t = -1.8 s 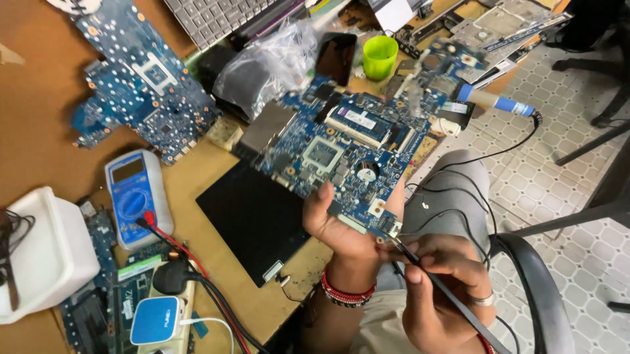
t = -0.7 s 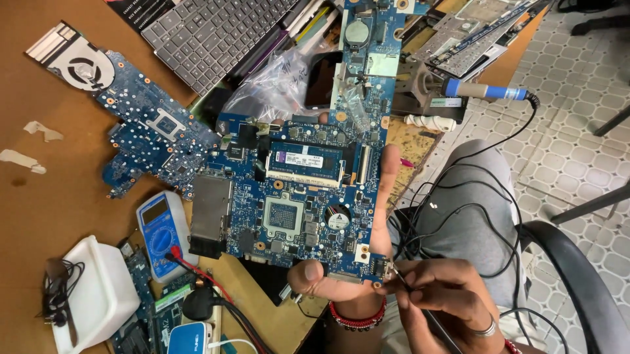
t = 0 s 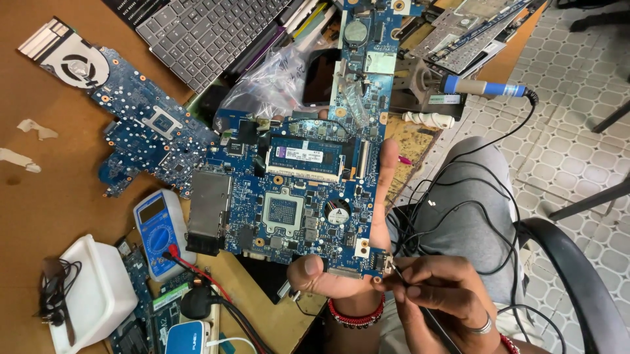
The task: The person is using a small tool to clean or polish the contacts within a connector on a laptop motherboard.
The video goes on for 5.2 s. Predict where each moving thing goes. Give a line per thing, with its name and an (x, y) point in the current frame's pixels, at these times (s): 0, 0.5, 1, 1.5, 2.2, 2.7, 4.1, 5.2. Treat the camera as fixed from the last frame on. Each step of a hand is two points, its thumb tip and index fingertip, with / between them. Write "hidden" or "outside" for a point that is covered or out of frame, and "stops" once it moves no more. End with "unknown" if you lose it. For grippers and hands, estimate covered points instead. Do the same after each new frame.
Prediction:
left hand: (316, 255)/(280, 146) (314, 254)/(281, 147) (316, 253)/(280, 146) (318, 254)/(284, 143) (317, 254)/(284, 146) (316, 251)/(285, 149) (312, 249)/(286, 150) (318, 250)/(288, 135)

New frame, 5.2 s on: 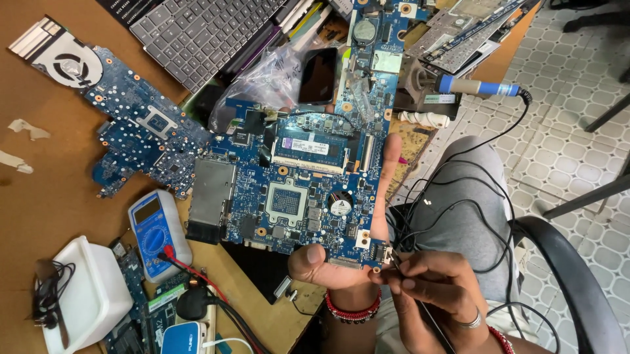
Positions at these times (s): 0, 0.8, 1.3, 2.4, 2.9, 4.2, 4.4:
blue laptop motherboard with RAM stick: (311, 165) (249, 184) (249, 179) (229, 184) (238, 180) (201, 197) (213, 190)
long thin black tool: (423, 306) (463, 203) (359, 223) hidden hidden hidden hidden
pink toothbrush: (403, 160) (403, 160) (403, 160) (357, 153) (337, 261) (375, 248) (374, 257)
left hand: (320, 243)/(287, 131) (255, 254)/(219, 167) (254, 249)/(227, 162) (222, 238)/(219, 154) (227, 231)/(232, 152) (232, 259)/(192, 178) (236, 256)/(203, 170)
right hand: (394, 281)/(410, 286) (418, 222)/(444, 209) (355, 238)/(350, 213) (411, 174)/(398, 161) (408, 252)/(400, 231) (426, 243)/(421, 225) (423, 249)/(414, 235)

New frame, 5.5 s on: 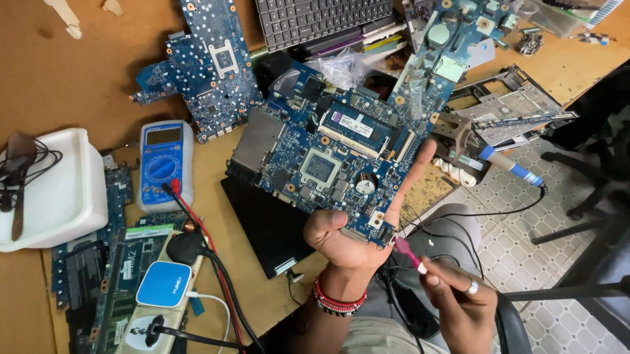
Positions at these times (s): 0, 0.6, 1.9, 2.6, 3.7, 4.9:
blue laptop motherboard with RAM stick: (348, 146) (335, 144) (352, 150) (354, 145) (386, 155) (398, 159)
long thin black tool: hidden hidden hidden hidden (468, 316) (484, 323)
pink toothbrush: (418, 264) (417, 247) (430, 194) (430, 194) hidden hidden
left hand: (344, 211)/(351, 124) (345, 212)/(342, 124) (329, 209)/(342, 152) (330, 197)/(345, 128) (346, 207)/(367, 187) (366, 220)/(387, 204)
right hand: (428, 277)/(426, 260) (434, 257)/(425, 247) (353, 249)/(361, 224) (366, 252)/(371, 241) (424, 289)/(438, 292) (433, 286)/(446, 291)

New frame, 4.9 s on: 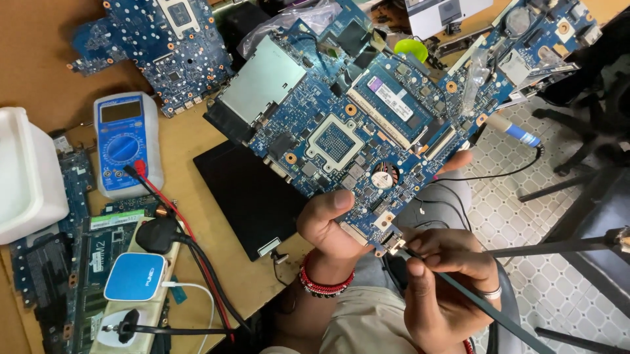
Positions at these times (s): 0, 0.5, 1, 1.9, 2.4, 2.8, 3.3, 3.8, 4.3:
blue laptop motherboard with RAM stick: (382, 123) (389, 121) (393, 121) (394, 122) (396, 122) (397, 122) (410, 123) (429, 126) (429, 126)
long thin black tool: (472, 298) (477, 301) (483, 301) (484, 301) (485, 301) (487, 302) (485, 304) (475, 303) (472, 302)
left hand: (348, 193)/(371, 174) (352, 186)/(349, 200) (358, 187)/(377, 175) (359, 189)/(377, 180) (360, 188)/(383, 175) (360, 187)/(385, 167) (358, 175)/(349, 192) (368, 159)/(406, 143) (369, 159)/(402, 142)
right hand: (419, 261)/(433, 266) (422, 264)/(438, 268) (427, 262)/(443, 267) (427, 259)/(443, 266) (430, 261)/(444, 266) (431, 261)/(446, 267) (430, 265)/(446, 269) (427, 265)/(441, 268) (425, 263)/(436, 266)

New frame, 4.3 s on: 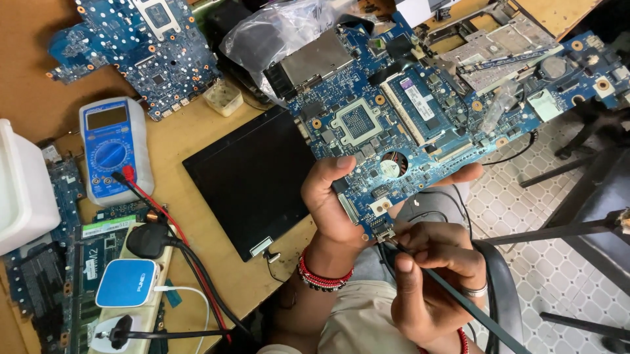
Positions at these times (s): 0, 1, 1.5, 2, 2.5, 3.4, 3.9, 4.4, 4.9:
long thin black tool: (458, 296) (462, 295) (460, 294) (462, 296) (462, 295) (464, 296) (464, 296) (472, 300) (460, 295)
left hand: (350, 154)/(385, 135) (347, 154)/(386, 129) (347, 158)/(372, 124) (349, 154)/(391, 135) (349, 154)/(396, 134) (351, 154)/(393, 138) (349, 154)/(392, 131) (349, 147)/(407, 113) (350, 148)/(405, 119)

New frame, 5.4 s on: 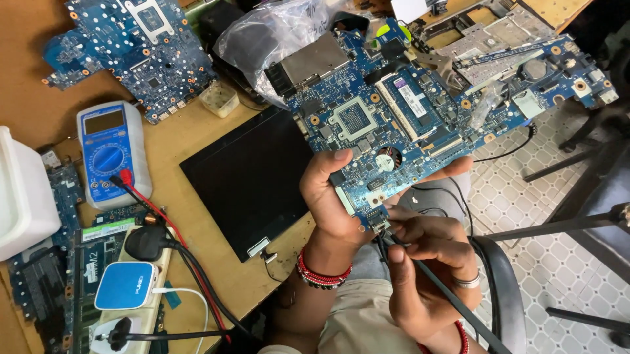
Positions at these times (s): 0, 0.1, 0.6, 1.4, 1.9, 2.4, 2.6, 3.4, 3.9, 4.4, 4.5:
left hand: (344, 145)/(399, 117) (344, 145)/(392, 117) (345, 145)/(385, 111) (348, 146)/(388, 122) (346, 145)/(387, 109) (349, 148)/(380, 128) (347, 149)/(376, 139) (350, 148)/(379, 126) (349, 146)/(380, 143) (349, 148)/(384, 138) (349, 148)/(381, 129)

